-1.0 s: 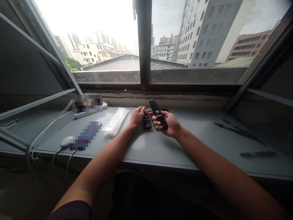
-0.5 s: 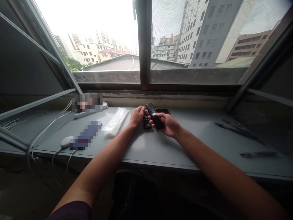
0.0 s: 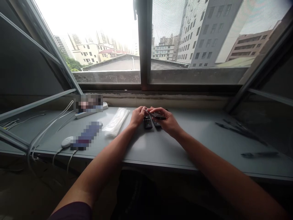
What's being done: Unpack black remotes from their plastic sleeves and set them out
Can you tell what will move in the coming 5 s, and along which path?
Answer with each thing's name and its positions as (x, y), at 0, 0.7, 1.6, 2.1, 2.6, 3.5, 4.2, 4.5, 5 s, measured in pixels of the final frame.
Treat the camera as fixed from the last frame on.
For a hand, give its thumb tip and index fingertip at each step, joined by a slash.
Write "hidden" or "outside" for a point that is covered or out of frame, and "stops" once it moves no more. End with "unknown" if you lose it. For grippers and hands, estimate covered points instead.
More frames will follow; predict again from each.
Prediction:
black remote control: (157, 116) (154, 111) (153, 111) (137, 117) (139, 120) (143, 125) hidden hidden hidden
left hand: (145, 108)/(148, 112) (146, 106)/(149, 111) (141, 101)/(149, 107) (139, 107)/(136, 105) unknown
right hand: (151, 118)/(151, 113) (156, 112)/(152, 112) (152, 114)/(151, 107) (147, 122)/(145, 120) (153, 117)/(152, 115) (154, 122)/(155, 117) (148, 128)/(153, 115) stops

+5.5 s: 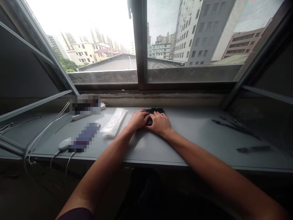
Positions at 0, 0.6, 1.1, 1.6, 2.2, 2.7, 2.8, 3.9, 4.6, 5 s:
clear plastic sleeve: (115, 122) (115, 122) (115, 122) (115, 122) (114, 122) (130, 99) (134, 100) (141, 105) stops
left hand: (149, 115)/(150, 115) (148, 114)/(149, 114) (148, 114)/(149, 114) (147, 112)/(148, 113) (132, 114)/(125, 116) (134, 105)/(132, 94) (136, 104)/(133, 92) (146, 103)/(150, 104) (139, 105)/(144, 104) (144, 108)/(144, 111)
right hand: (142, 125)/(150, 116) (143, 126)/(150, 116) (143, 126)/(149, 116) (160, 112)/(160, 110) (160, 113)/(160, 111) (160, 111)/(160, 109) (159, 111)/(160, 109) (156, 112)/(154, 112) (156, 114)/(150, 112) (157, 114)/(151, 112)

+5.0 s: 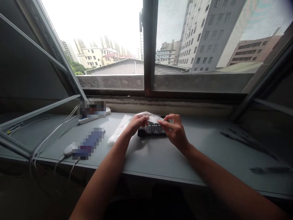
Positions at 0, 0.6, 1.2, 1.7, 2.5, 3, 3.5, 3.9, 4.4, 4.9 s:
clear plastic sleeve: (147, 117) (143, 117) (142, 115) (142, 114) (143, 116) (145, 117) (146, 118) (146, 119) (144, 117) (143, 115)
left hand: (150, 117)/(150, 119) (149, 116)/(148, 120) (150, 116)/(149, 115) (146, 113)/(146, 113) (149, 116)/(146, 116) (146, 113)/(145, 117) (139, 111)/(140, 114) (139, 111)/(140, 114) (134, 110)/(136, 114) (133, 110)/(137, 112)
right hand: (163, 124)/(157, 122) (164, 123)/(160, 121) (164, 123)/(161, 120) (163, 124)/(159, 121) (162, 124)/(159, 121) (156, 130)/(152, 125) (155, 130)/(152, 126) (155, 131)/(151, 126) (155, 130)/(154, 116) (156, 128)/(154, 119)

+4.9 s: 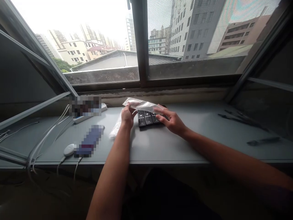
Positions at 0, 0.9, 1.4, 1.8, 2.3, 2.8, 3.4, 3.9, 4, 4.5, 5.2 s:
black remote control: hidden hidden hidden (166, 113) (165, 111) (166, 105) (161, 111) (163, 109) (162, 109) stops
clear plastic sleeve: (142, 105) (143, 105) (140, 109) (135, 108) stops
left hand: (130, 102)/(134, 103) (133, 100)/(137, 104) (139, 103)/(139, 102) (132, 100)/(132, 102) (129, 99)/(131, 101) (126, 102)/(132, 102) (125, 104)/(132, 101) stops
right hand: (157, 117)/(153, 109) (156, 118)/(153, 104) (155, 122)/(150, 108) (163, 110)/(160, 106) (166, 115)/(164, 106) (166, 107)/(164, 106) (163, 107)/(158, 108) (163, 105)/(159, 107) (163, 106)/(160, 107) (164, 109)/(157, 108) (164, 106)/(160, 107)

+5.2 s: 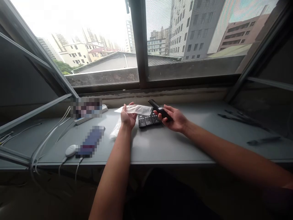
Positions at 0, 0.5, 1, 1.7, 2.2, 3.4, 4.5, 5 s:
black remote control: (160, 110) (162, 112) (162, 110) (161, 113) (164, 105) (165, 117) (158, 105) (159, 109)
right hand: (163, 107)/(159, 108) (163, 107)/(157, 108) (163, 107)/(159, 108) (161, 111)/(157, 108) (161, 109)/(161, 103) (159, 120)/(157, 112) (159, 112)/(158, 107) (156, 119)/(161, 112)

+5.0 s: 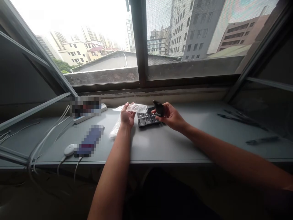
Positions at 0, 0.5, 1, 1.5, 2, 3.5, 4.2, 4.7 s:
black remote control: (158, 108) (153, 113) (158, 107) (155, 110) (151, 111) (150, 109) (145, 115) (145, 112)
clear plastic sleeve: (132, 108) (129, 108) (126, 108) (137, 107) (136, 105) (142, 106) (138, 110) (140, 108)
right hand: (156, 118)/(160, 111) (158, 118)/(160, 115) (164, 111)/(164, 109) (162, 114)/(160, 105) (155, 119)/(155, 107) (155, 117)/(155, 107) (151, 129)/(148, 114) (152, 125)/(155, 121)

